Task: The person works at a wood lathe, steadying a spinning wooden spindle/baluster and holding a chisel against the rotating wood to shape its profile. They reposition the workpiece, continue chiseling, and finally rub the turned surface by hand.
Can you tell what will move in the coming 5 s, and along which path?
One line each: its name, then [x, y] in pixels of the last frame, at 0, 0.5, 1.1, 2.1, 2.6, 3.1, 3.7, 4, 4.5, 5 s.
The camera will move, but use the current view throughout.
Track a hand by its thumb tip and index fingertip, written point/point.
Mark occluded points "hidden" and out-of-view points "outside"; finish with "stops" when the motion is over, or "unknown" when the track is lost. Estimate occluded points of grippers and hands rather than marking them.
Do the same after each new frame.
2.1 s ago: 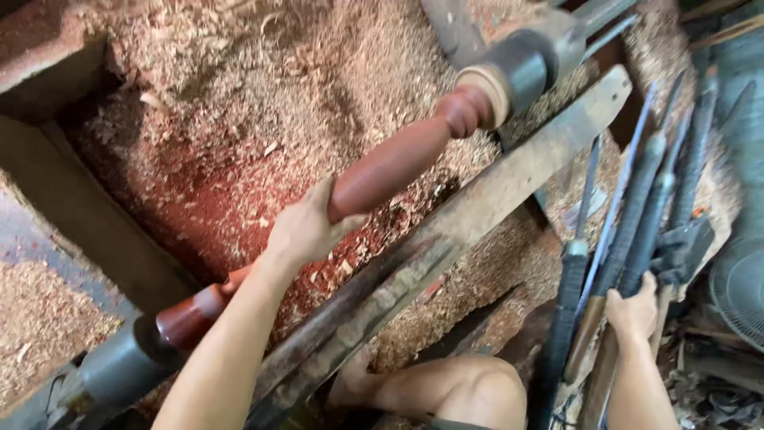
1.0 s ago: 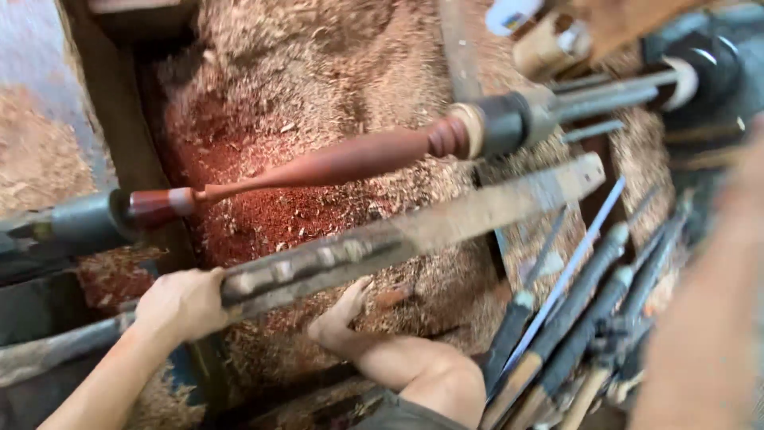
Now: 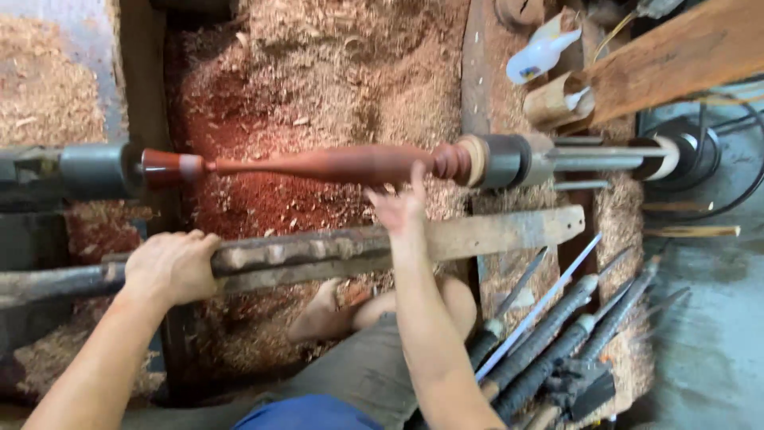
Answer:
reddish turned wooden spindle: [316, 165] [335, 162] [326, 161] [306, 157] [306, 156] [308, 155] [297, 157] [306, 171] [310, 164] [319, 169]
notched tool rest bar: [137, 270] [141, 271] [132, 274] [125, 275] [128, 278] [129, 280] [133, 288] [136, 280] [134, 273] [148, 287]
left hand: [212, 278]/[210, 250] [232, 288]/[208, 250] [229, 286]/[206, 250] [212, 284]/[197, 252] [213, 286]/[193, 250] [210, 283]/[192, 247] [209, 290]/[191, 255] [207, 291]/[193, 259] [215, 287]/[195, 254] [219, 284]/[208, 254]
right hand: [421, 162]/[403, 167] [343, 146]/[336, 152] [390, 151]/[383, 150] [427, 144]/[411, 141] [425, 142]/[412, 142] [429, 134]/[413, 138] [417, 145]/[413, 157] [459, 131]/[476, 135] [459, 138]/[469, 129] [475, 127]/[484, 121]

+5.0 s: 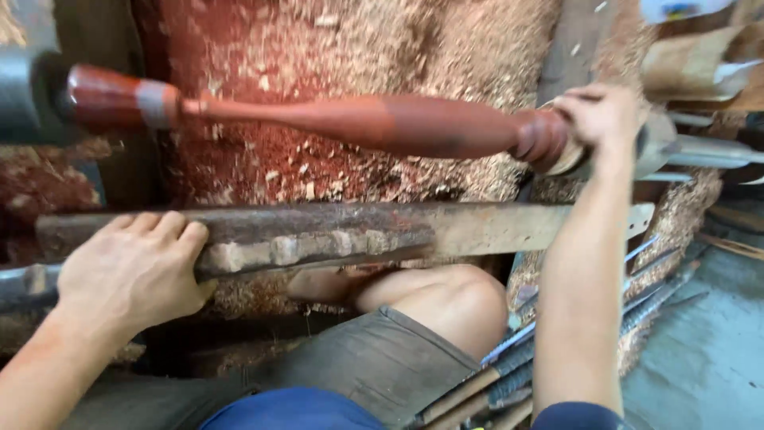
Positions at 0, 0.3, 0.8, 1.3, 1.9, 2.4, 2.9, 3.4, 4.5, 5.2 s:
reddish turned wooden spindle: [346, 121] [354, 128] [379, 127] [418, 148] [375, 155] [403, 151] [434, 147] [320, 129] hidden [326, 100]
notched tool rest bar: [107, 272] [121, 276] [122, 269] [143, 268] [125, 277] [145, 270] [147, 254] [99, 265] [84, 268] [112, 265]
left hand: [205, 284]/[190, 242] [214, 287]/[190, 243] [215, 269]/[201, 233] [204, 255]/[208, 235] [205, 284]/[204, 240] [210, 259]/[211, 235] [215, 242]/[210, 229] [172, 286]/[160, 233] [185, 272]/[165, 231] [194, 236]/[177, 230]
right hand: [562, 99]/[575, 93] [553, 99]/[563, 93] [571, 93]/[576, 82] [611, 108]/[622, 88] [578, 99]/[595, 73] unknown

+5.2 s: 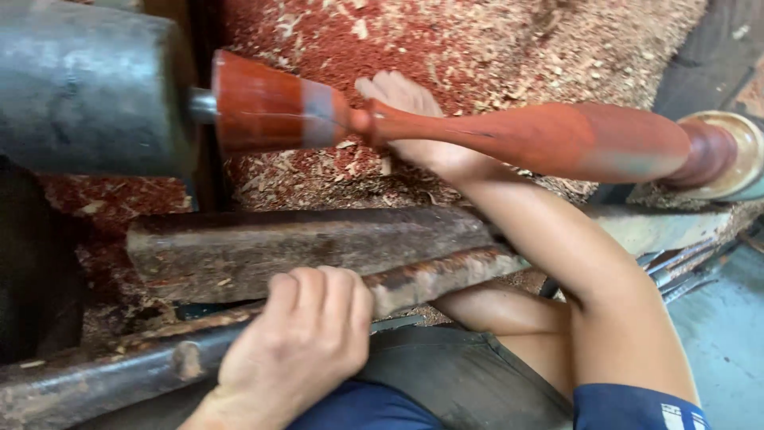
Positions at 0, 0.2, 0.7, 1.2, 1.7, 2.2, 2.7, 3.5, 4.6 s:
reddish turned wooden spindle: [519, 136] [519, 136] [519, 136] [519, 136] [517, 149] [492, 142] [504, 147] [529, 157] [552, 143]
long flat wooden plank: [460, 239] [460, 239] [460, 239] [460, 239] [460, 239] [460, 239] [460, 239] [460, 239] [537, 259]
notched tool rest bar: [263, 334] [257, 316] [242, 320] [284, 370] [279, 358] [275, 345] [284, 348] [336, 342] [233, 368]
left hand: [347, 296]/[326, 287] [359, 292]/[327, 277] [349, 295]/[325, 279] [328, 304]/[323, 285] [304, 314]/[307, 279] [308, 309]/[314, 273] [309, 315]/[317, 270] [310, 338]/[317, 318] [285, 254]/[308, 199]
right hand: [363, 117]/[364, 97] [343, 107]/[346, 85] [364, 120]/[377, 122] [412, 197]/[419, 222] [474, 173]/[484, 166] [423, 161]/[464, 108] [469, 148]/[468, 125] [592, 200]/[670, 158] [579, 217]/[573, 212]

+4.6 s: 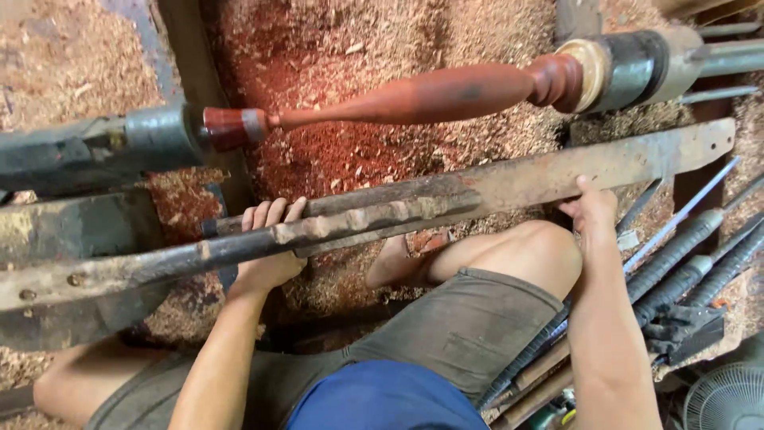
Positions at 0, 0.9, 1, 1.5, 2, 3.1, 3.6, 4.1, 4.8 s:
reddish turned wooden spindle: [394, 103] [394, 103] [394, 103] [394, 103] [391, 109] [390, 109] [413, 127] [421, 117] [417, 80]
long flat wooden plank: [477, 191] [468, 188] [458, 188] [471, 186] [482, 192] [458, 152] stops
notched tool rest bar: [239, 246] [239, 246] [239, 246] [261, 238] [278, 241] [278, 241] [278, 241] [278, 241] [307, 152]
left hand: [302, 244]/[299, 199] [255, 287]/[247, 266] [198, 284]/[172, 255] [244, 261]/[233, 220] [402, 147]/[387, 102] [253, 85]/[242, 67] [425, 157]/[407, 128] [386, 137]/[378, 104] [354, 178]/[348, 127]
right hand: [583, 174]/[581, 174] [568, 180]/[565, 182] [565, 180]/[562, 182] [551, 183]/[554, 185] [549, 195]/[554, 196] unknown

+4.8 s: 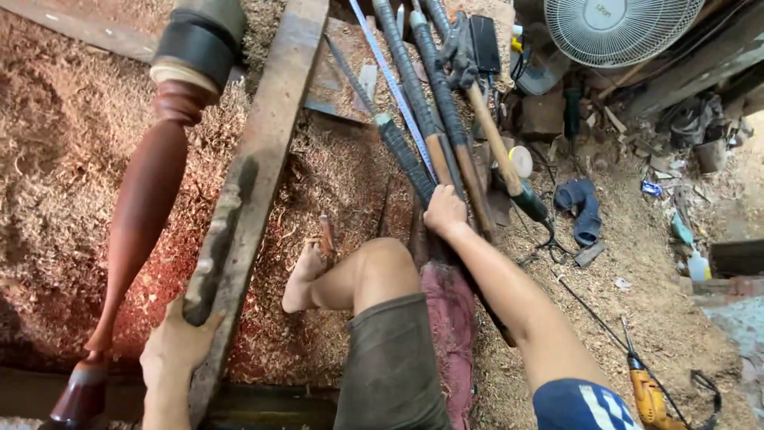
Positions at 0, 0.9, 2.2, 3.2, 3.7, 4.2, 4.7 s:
long chisel with fully black-wrapped handle: [424, 185] hidden [261, 324] [250, 305] [257, 284] [253, 269] [252, 258]
notched tool rest bar: [179, 346] [188, 357] [224, 314] [215, 339] [218, 349] [211, 344] [214, 357]
left hand: [221, 313]/[175, 297] [230, 297]/[189, 291] [242, 291]/[219, 229] [253, 250]/[213, 235] [234, 264]/[216, 238] stops
right hand: [424, 211]/[440, 190] [601, 231]/[559, 189] [367, 369]/[343, 303] [358, 352]/[332, 284] [366, 330]/[333, 269] [369, 308]/[330, 255] [375, 294]/[332, 244]

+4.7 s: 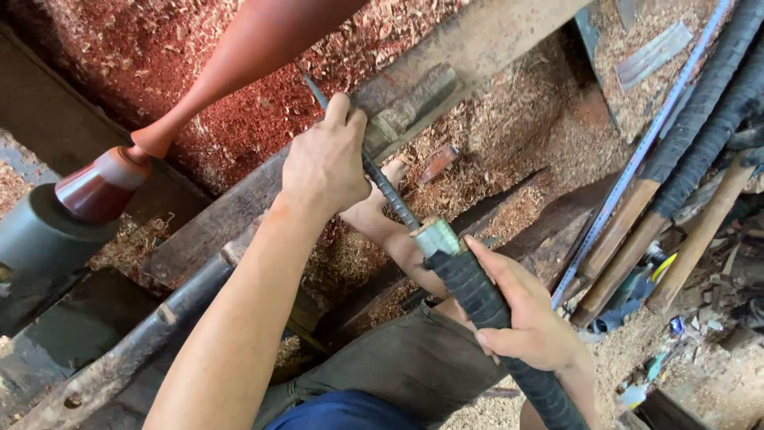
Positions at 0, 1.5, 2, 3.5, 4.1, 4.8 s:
long chisel with fully black-wrapped handle: [469, 287] [431, 315] [432, 315] [482, 277] [481, 284] [437, 315]
notched tool rest bar: [263, 233] [287, 209] [280, 221] [263, 232] [261, 234] [268, 223]
left hand: [348, 170]/[352, 127] [346, 171]/[358, 126] [377, 176]/[356, 124] [357, 180]/[350, 132] [358, 183]/[355, 129] [348, 176]/[367, 119]
right hand: [481, 338]/[472, 242] [426, 369]/[439, 270] [431, 369]/[440, 270] [499, 326]/[476, 232] [496, 331]/[474, 235] [436, 369]/[448, 270]

